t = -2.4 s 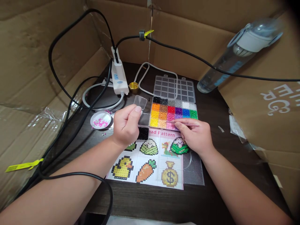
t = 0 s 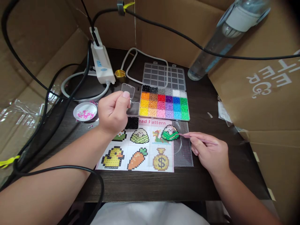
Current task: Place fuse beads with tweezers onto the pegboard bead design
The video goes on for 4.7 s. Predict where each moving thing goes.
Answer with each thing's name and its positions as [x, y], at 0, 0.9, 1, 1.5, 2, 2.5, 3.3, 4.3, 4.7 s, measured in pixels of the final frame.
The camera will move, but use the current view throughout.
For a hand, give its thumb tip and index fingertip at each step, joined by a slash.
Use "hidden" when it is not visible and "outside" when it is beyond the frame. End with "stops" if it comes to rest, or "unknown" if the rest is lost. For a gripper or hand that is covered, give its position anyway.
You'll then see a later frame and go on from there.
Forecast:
pink tweezers: [198, 138] [200, 138] [200, 138] [202, 134] [203, 131] [210, 123] [172, 111] [172, 111] [199, 111]
right hand: [190, 136]/[187, 135] [192, 137]/[189, 134] [193, 136]/[191, 133] [197, 131]/[195, 130] [198, 128]/[196, 127] [200, 120]/[197, 118] [163, 110]/[161, 111] [163, 111]/[162, 112] [189, 110]/[186, 110]

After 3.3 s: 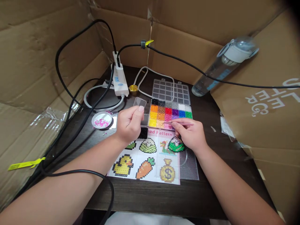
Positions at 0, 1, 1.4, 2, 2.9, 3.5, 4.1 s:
pink tweezers: [180, 123] [180, 123] [205, 125] [206, 150] [206, 151] [207, 150] [213, 147]
right hand: [171, 122]/[170, 123] [172, 123]/[170, 124] [197, 124]/[193, 124] [200, 148]/[197, 146] [198, 148]/[194, 146] [203, 148]/[199, 147] [211, 146]/[209, 144]

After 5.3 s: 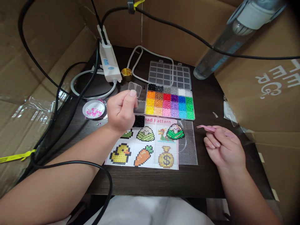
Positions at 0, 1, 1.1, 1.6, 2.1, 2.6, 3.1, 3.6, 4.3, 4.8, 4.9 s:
pink tweezers: [216, 131] [213, 131] [213, 131] [213, 132] [213, 132] [206, 135] [206, 135] stops
left hand: [135, 91]/[134, 109] [135, 92]/[134, 110] [135, 91]/[134, 110] [136, 92]/[134, 111] [135, 92]/[132, 111] [135, 91]/[128, 111] [136, 92]/[130, 112] [136, 93]/[130, 112] [140, 94]/[128, 112] stops
right hand: [214, 130]/[211, 128] [211, 130]/[209, 129] [210, 130]/[208, 129] [210, 130]/[208, 130] [208, 130]/[207, 130] [199, 133]/[197, 131] [198, 134]/[195, 132] [198, 133]/[196, 132] [198, 133]/[195, 131] stops

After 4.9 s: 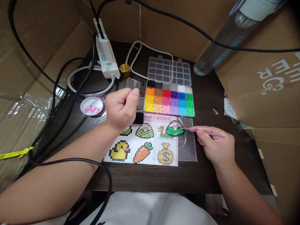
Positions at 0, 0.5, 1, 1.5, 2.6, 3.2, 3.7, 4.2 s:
pink tweezers: [203, 131] [204, 131] [204, 132] [204, 132] [205, 131] [207, 131] [225, 133] [227, 138]
right hand: [196, 130]/[192, 128] [196, 130]/[193, 128] [195, 130]/[193, 128] [196, 130]/[194, 129] [197, 131]/[195, 128] [203, 129]/[201, 126] [231, 128]/[226, 134] [234, 137]/[231, 133]

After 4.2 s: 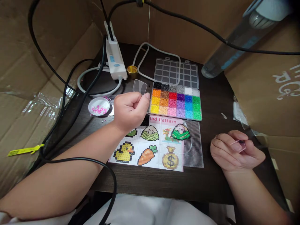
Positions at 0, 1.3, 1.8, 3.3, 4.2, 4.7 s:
right hand: [247, 144]/[244, 140] [241, 144]/[236, 141] [240, 146]/[237, 141] [241, 149]/[239, 142] stops

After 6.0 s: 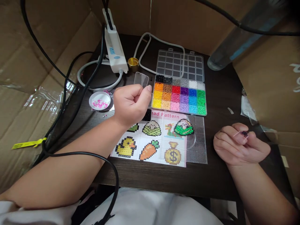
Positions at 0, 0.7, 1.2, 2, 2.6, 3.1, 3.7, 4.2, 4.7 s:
pink tweezers: [241, 134] [232, 128] [230, 126] [256, 97] [214, 117] [209, 123] [210, 121] [211, 121] [213, 120]
right hand: [248, 137]/[246, 132] [240, 128]/[239, 126] [237, 126]/[234, 124] [240, 95]/[240, 92] [204, 119]/[203, 118] [203, 125]/[204, 126] [203, 124]/[205, 125] [206, 123]/[206, 123] [208, 123]/[206, 122]

